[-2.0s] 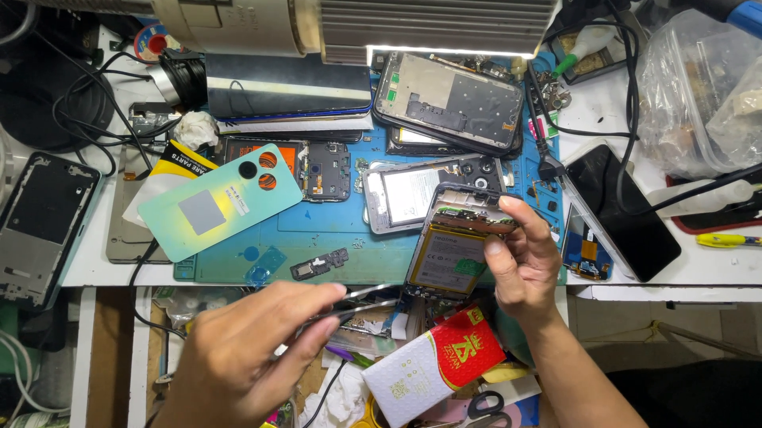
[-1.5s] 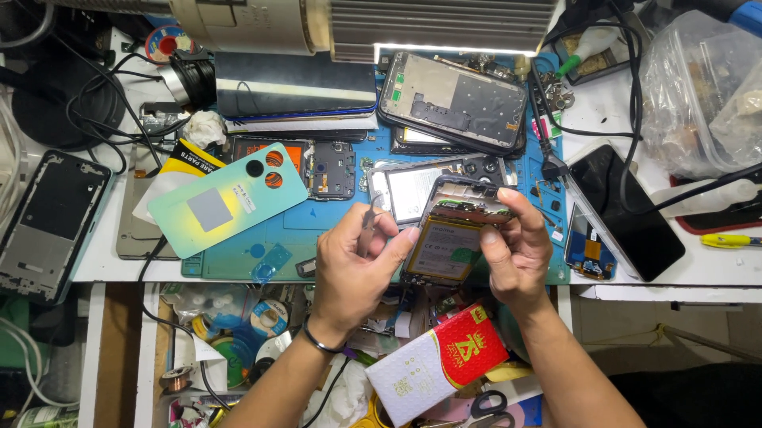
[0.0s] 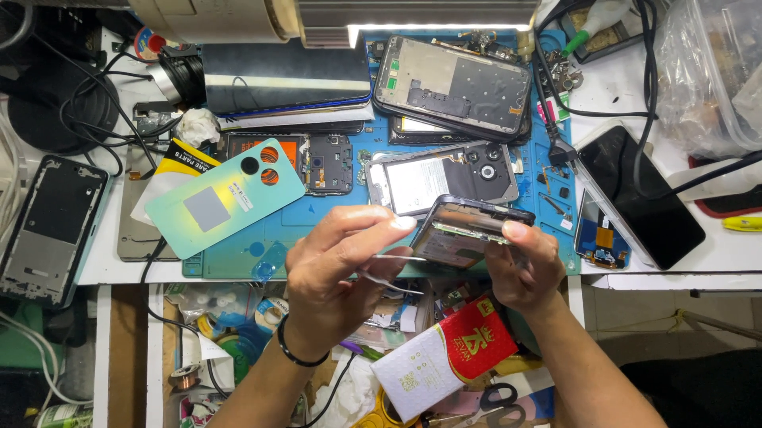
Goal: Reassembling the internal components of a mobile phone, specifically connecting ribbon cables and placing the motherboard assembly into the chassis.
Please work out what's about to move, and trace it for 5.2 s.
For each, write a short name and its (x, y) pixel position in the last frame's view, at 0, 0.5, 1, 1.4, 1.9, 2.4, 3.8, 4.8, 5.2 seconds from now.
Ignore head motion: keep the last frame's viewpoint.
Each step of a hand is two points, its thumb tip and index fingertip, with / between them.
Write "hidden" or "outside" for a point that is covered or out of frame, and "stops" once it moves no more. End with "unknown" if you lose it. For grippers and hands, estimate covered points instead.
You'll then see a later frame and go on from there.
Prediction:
opened phone with yellow-edged battery and motherboard: (464, 237) (465, 239) (470, 236) (467, 240) (467, 241) (471, 259) (465, 270) (471, 263) (468, 256)
metal tweezers: (381, 271) (383, 251) (412, 267) (375, 251) (354, 260) (377, 242) (195, 249) (372, 243) (378, 239)
left hand: (401, 248)/(404, 229) (415, 266)/(412, 224) (424, 258)/(436, 228) (399, 271)/(398, 213) (369, 290)/(373, 221) (326, 253)/(363, 243) (252, 262)/(265, 243) (353, 256)/(368, 235) (352, 280)/(370, 243)
right hand: (495, 246)/(507, 235) (495, 250)/(507, 237) (496, 246)/(506, 236) (496, 251)/(508, 241) (497, 256)/(508, 245) (496, 287)/(499, 278) (490, 291)/(455, 257) (502, 293)/(495, 285) (501, 314)/(492, 281)

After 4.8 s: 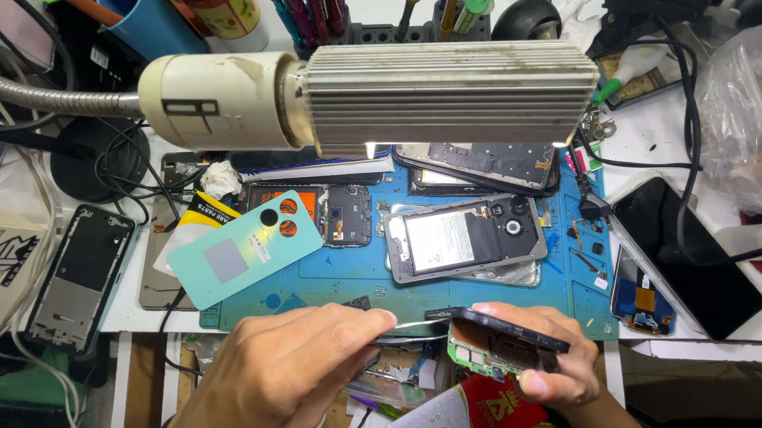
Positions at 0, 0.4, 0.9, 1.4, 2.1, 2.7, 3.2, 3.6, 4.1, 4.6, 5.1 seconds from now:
opened phone with yellow-edged battery and motherboard: (498, 342) (495, 345) (496, 348) (496, 350) (497, 350) (495, 349) (495, 349) (500, 308) (543, 400) outside outside
metal tweezers: (391, 334) (394, 338) (398, 334) (398, 333) (398, 333) (397, 332) (397, 331) (363, 320) (418, 324) (417, 320) (439, 312)
left hand: (370, 349)/(387, 324) (368, 391)/(388, 332) (383, 348)/(399, 328) (380, 352)/(400, 325) (369, 331)/(400, 321) (373, 333)/(401, 322) (374, 333)/(400, 321) (353, 342)/(371, 315) (412, 340)/(437, 331) (411, 332)/(437, 332) (437, 330)/(458, 329)
right hand: (534, 380)/(525, 374) (533, 416)/(523, 383) (529, 417)/(526, 391) (519, 409)/(521, 388) (522, 410)/(523, 392) (498, 404)/(525, 390) (491, 399)/(524, 388) (540, 325)/(552, 320) (600, 378)/(623, 307) outside/(578, 398) outside/(610, 422)

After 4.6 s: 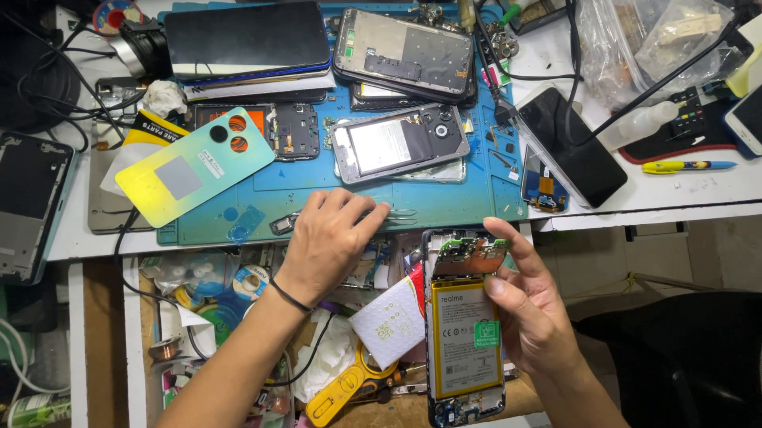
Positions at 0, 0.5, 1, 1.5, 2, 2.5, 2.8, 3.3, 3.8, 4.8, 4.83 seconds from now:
opened phone with yellow-edged battery and motherboard: (466, 331) (481, 339) (404, 359) (388, 384) (381, 424) outside outside (365, 425) (385, 372) stops
metal tweezers: (369, 219) (387, 210) (377, 211) stops
left hand: (362, 210)/(383, 206) (384, 208)/(401, 204) (381, 377)/(368, 300) (371, 398)/(377, 338) outside/(382, 368) outside/(392, 377) outside/(392, 382) outside/(380, 372) (368, 394)/(369, 335) (372, 395)/(380, 339) (372, 394)/(379, 338)
right hand: (492, 283)/(489, 223) (510, 297)/(512, 237) (428, 319)/(424, 265) (423, 359)/(423, 283) (431, 398)/(401, 363) (420, 420)/(408, 392) (417, 424)/(400, 389) (435, 410)/(405, 345) (421, 357)/(402, 331) (420, 352)/(418, 306) (420, 354)/(424, 299)

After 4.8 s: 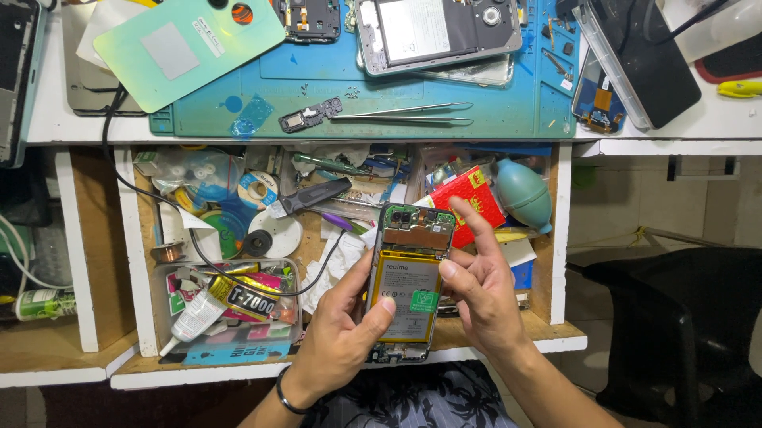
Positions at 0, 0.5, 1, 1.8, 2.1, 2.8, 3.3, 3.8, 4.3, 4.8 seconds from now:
opened phone with yellow-edged battery and motherboard: (407, 285) (412, 282) (411, 283) (430, 290) (450, 295) (472, 311) (424, 304) (421, 304) (422, 311) (421, 313)
left hand: (392, 299)/(399, 246) (398, 297)/(400, 246) (397, 295)/(403, 245) (423, 314)/(418, 249) (448, 347)/(429, 255) (485, 387)/(456, 268) (428, 300)/(372, 208) (424, 306)/(379, 218) (419, 315)/(378, 223) (418, 317)/(380, 225)
right hand: (444, 266)/(450, 212) (448, 275)/(459, 208) (450, 278)/(455, 213) (457, 274)/(476, 213) (474, 277)/(492, 209) (489, 283)/(506, 214) (449, 285)/(463, 230) (451, 282)/(470, 211) (448, 281)/(429, 249) (449, 282)/(429, 255)

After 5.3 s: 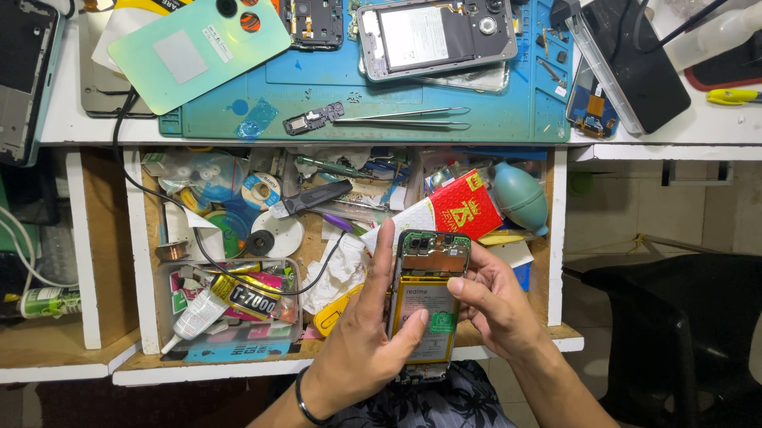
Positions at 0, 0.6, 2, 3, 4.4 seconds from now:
opened phone with yellow-edged battery and motherboard: (425, 309) (424, 306) (435, 259) (452, 266) (443, 281)
left hand: (423, 313)/(389, 224) (416, 293)/(375, 210) (422, 286)/(409, 229) (443, 310)/(429, 233) (417, 319)/(418, 235)
right hand: (450, 284)/(431, 252) (444, 283)/(430, 248) (466, 261)/(489, 205) (479, 253)/(508, 192) (489, 255)/(466, 219)

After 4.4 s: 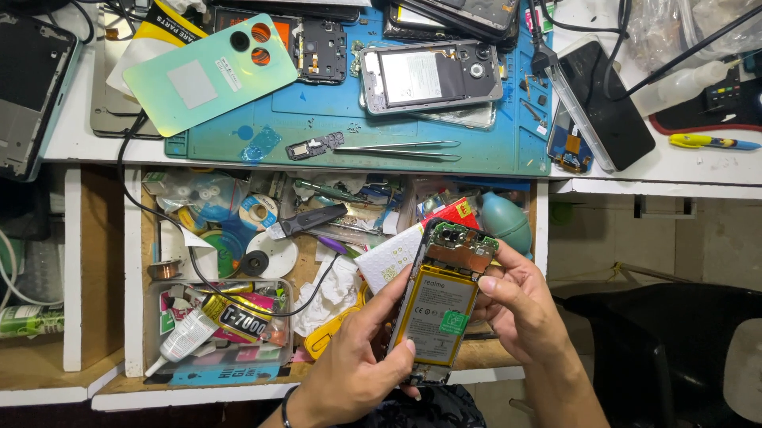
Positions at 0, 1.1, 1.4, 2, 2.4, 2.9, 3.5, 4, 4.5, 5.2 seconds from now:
opened phone with yellow-edged battery and motherboard: (439, 306) (439, 308) (438, 309) (420, 383) stops
left hand: (416, 341)/(417, 261) (415, 342)/(418, 263) (409, 327)/(398, 242) (393, 348)/(413, 305) (392, 358)/(391, 294) (388, 356)/(404, 311) (384, 358)/(403, 317) (386, 357)/(407, 317) (388, 357)/(412, 311) (396, 349)/(431, 300)
right hand: (482, 281)/(460, 247) (471, 279)/(455, 248) (469, 281)/(454, 246) (445, 343)/(445, 282) (441, 354)/(437, 297) (442, 351)/(433, 299) (441, 353)/(432, 306) (442, 355)/(434, 312) (444, 354)/(434, 315) (449, 359)/(437, 282)

